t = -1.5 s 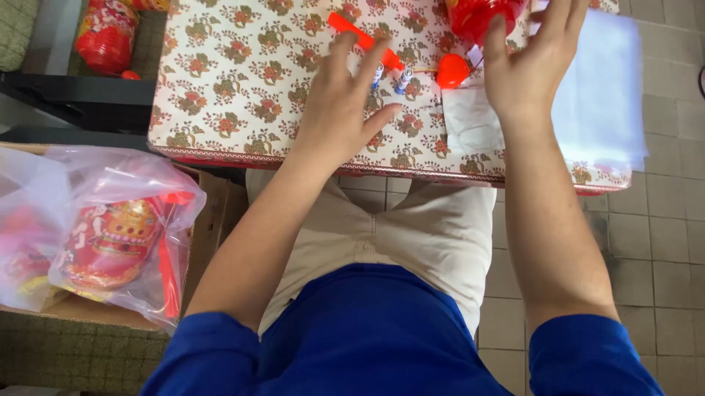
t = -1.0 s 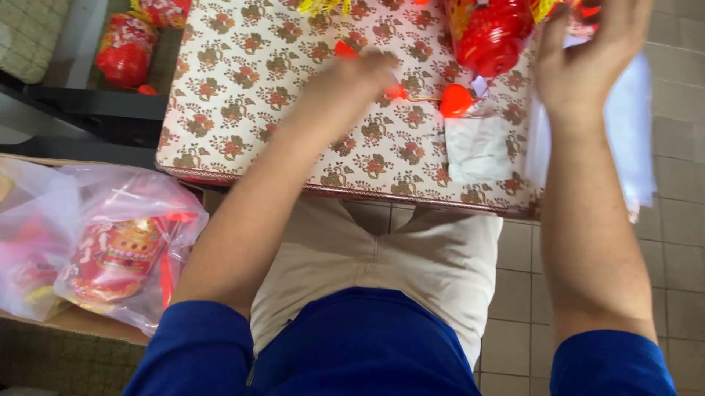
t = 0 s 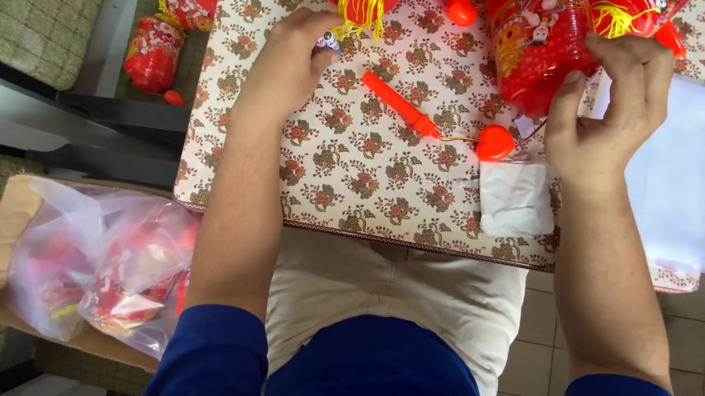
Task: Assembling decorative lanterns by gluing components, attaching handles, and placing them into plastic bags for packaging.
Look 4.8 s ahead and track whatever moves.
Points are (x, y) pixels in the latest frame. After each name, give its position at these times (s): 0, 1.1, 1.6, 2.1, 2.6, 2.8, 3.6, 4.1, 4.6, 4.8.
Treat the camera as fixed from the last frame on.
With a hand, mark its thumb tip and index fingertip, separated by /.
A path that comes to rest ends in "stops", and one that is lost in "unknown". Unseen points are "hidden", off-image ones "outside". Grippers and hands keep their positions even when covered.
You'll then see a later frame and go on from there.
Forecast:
red printed lantern with yellow tassel: (542, 46) (561, 55) (502, 76) (497, 83) (490, 94) (478, 91) (332, 125) (302, 153) stops
orange-red handle tube: (393, 101) (442, 128) (428, 166) (421, 173) (415, 197) (415, 197) (588, 156) (564, 144) (514, 156) (510, 157)
small orange-red handle cap: (427, 128) (469, 143) (469, 176) (462, 178) (465, 202) (465, 202) (517, 161) (500, 153) (464, 155) (463, 153)
red plastic heart ornament: (495, 143) (537, 156) (535, 178) (529, 178) (531, 186) (518, 181) (459, 155) (417, 166) stops
left hand: (333, 54)/(342, 19) (422, 143)/(447, 121) (428, 173)/(429, 175) (424, 175)/(435, 179) (435, 126)/(460, 83) (431, 124)/(470, 29) (310, 174)/(284, 84) (481, 206)/(505, 179) (466, 163)/(472, 141) (464, 164)/(464, 142)
right hand: (584, 71)/(592, 42) (550, 88)/(614, 30) (502, 140)/(548, 57) (500, 142)/(543, 54) (503, 136)/(551, 53) (446, 211)/(442, 178) (540, 173)/(548, 151) (568, 139)/(528, 128) (531, 147)/(516, 150) (519, 157)/(519, 145)

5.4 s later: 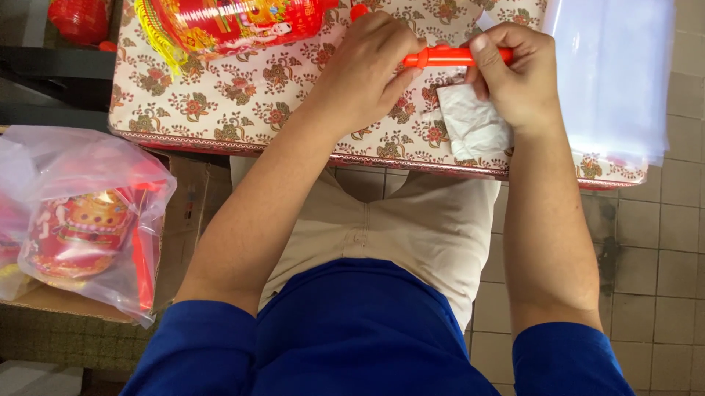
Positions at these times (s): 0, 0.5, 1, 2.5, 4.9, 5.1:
orange-red handle tube: (465, 56) (467, 51) (465, 49) (492, 29) (470, 32) (473, 27)
small orange-red handle cap: (415, 58) (414, 53) (412, 50) (412, 50) (369, 123) (369, 123)
left hand: (420, 70)/(409, 61) (414, 64)/(401, 57) (411, 57)/(400, 50) (414, 61)/(406, 50) (280, 17)/(274, 28) (284, 29)/(278, 38)
right hand: (473, 37)/(471, 60) (482, 43)/(485, 27) (476, 38)/(477, 40) (496, 34)/(510, 23) (468, 35)/(481, 25) (470, 36)/(485, 24)

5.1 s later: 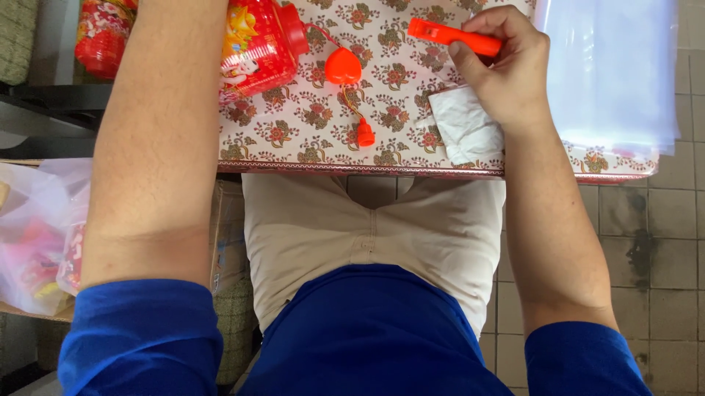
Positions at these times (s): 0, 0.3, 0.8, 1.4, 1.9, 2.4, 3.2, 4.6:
orange-red handle tube: (455, 36) (460, 26) (450, 18) (416, 63) (415, 63) (416, 60) (418, 57) (431, 22)
small orange-red handle cap: (365, 134) (365, 134) (365, 134) (365, 134) (365, 134) (365, 134) (365, 134) outside
blue and white battery: hidden hidden outside outside (384, 15) (399, 11) outside (413, 0)
red plastic heart ornament: (343, 67) (343, 67) (343, 67) hidden hidden hidden hidden outside
right hand: (454, 45)/(466, 33) (465, 38)/(465, 10) (438, 44)/(442, 8) (417, 85)/(407, 58) (419, 87)/(411, 54) (418, 87)/(412, 54) (416, 86)/(413, 53) (433, 50)/(427, 22)

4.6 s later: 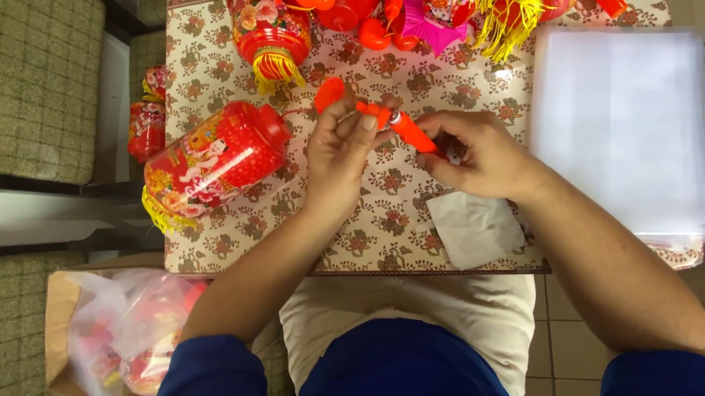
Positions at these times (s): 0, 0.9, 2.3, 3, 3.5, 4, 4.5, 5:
orange-red handle tube: (415, 134) (422, 133) (428, 136) (422, 133) (431, 136) stops
left hand: (374, 116)/(368, 100) (377, 122)/(373, 99) (383, 131)/(379, 110) (389, 133)/(382, 109) (389, 134)/(386, 110) (379, 127)/(379, 106) (374, 131)/(375, 106) (383, 130)/(379, 119)
right hand: (421, 158)/(411, 136) (412, 144)/(408, 120) (418, 151)/(421, 131) (423, 135)/(417, 129) (418, 145)/(425, 129) (409, 158)/(418, 127) (417, 139)/(420, 128) (416, 144)/(427, 126)

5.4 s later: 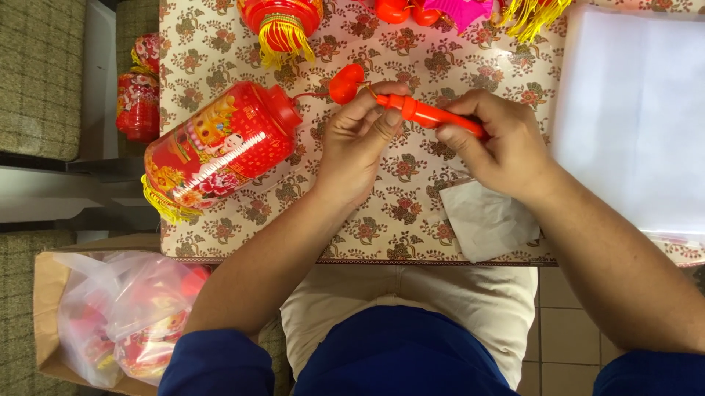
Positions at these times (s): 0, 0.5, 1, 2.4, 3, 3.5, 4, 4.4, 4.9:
orange-red handle tube: (447, 120) (446, 118) (447, 121) (445, 124) (438, 129) (448, 114) (458, 113) stops
small orange-red handle cap: (394, 102) (397, 102) (395, 103) (397, 108) (400, 111) (417, 99) (430, 102) (430, 105) (435, 100)
red plastic heart ornament: (346, 84) (347, 84) (347, 83) (347, 88) (349, 92) (350, 87) (352, 96) (355, 99) (358, 95)
left hand: (400, 111)/(403, 89) (400, 110)/(405, 89) (400, 110)/(405, 90) (405, 115)/(407, 96) (406, 121)/(408, 102) (368, 93)/(401, 96) (333, 88)/(365, 85) (340, 94)/(368, 86) (345, 95)/(365, 84)
right hand: (439, 130)/(445, 116) (443, 123)/(437, 114) (433, 134)/(441, 120) (435, 133)/(435, 121) (452, 120)/(441, 157) (465, 107)/(438, 112) (463, 120)/(453, 133) (464, 118)/(456, 134) (472, 115)/(460, 127)

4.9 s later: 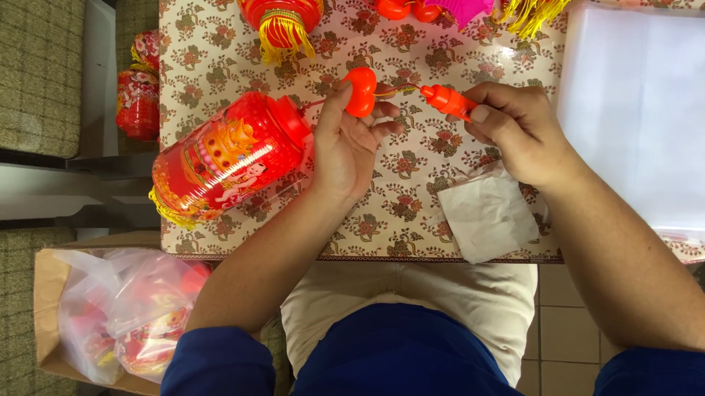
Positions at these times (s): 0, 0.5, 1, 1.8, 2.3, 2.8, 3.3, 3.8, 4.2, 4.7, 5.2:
red printed lantern with yellow tassel: (229, 154) (229, 154) (229, 154) (229, 154) (229, 154) (229, 154) (229, 154) (203, 224) (184, 183) (187, 191) (200, 183)
orange-red handle tube: (464, 107) (463, 108) (463, 109) (463, 110) (462, 111) (462, 107) (474, 104) (477, 108) (506, 137) (493, 186) (506, 180)
small orange-red handle cap: (436, 96) (436, 97) (435, 99) (435, 100) (435, 101) (438, 97) (450, 89) (450, 93) (473, 118) (456, 173) (475, 168)
red plastic heart ornament: (359, 91) (359, 94) (358, 94) (358, 94) (358, 95) (362, 97) (374, 105) (375, 118) (380, 150) (357, 195) (370, 187)
left hand: (346, 91)/(366, 80) (348, 92)/(371, 81) (347, 91)/(371, 83) (347, 93)/(370, 82) (346, 92)/(370, 83) (345, 96)/(369, 83) (272, 268)/(220, 257) (219, 247)/(172, 181) (104, 181)/(164, 131) (123, 173)/(172, 126) (135, 174)/(178, 128)
right hand: (474, 111)/(461, 123) (474, 110)/(464, 126) (472, 110)/(461, 124) (469, 111)/(461, 126) (469, 112)/(463, 127) (470, 109)/(465, 125) (479, 102)/(463, 113) (482, 101)/(463, 116) (502, 127)/(469, 131) (480, 176)/(451, 196) (500, 171)/(476, 193)

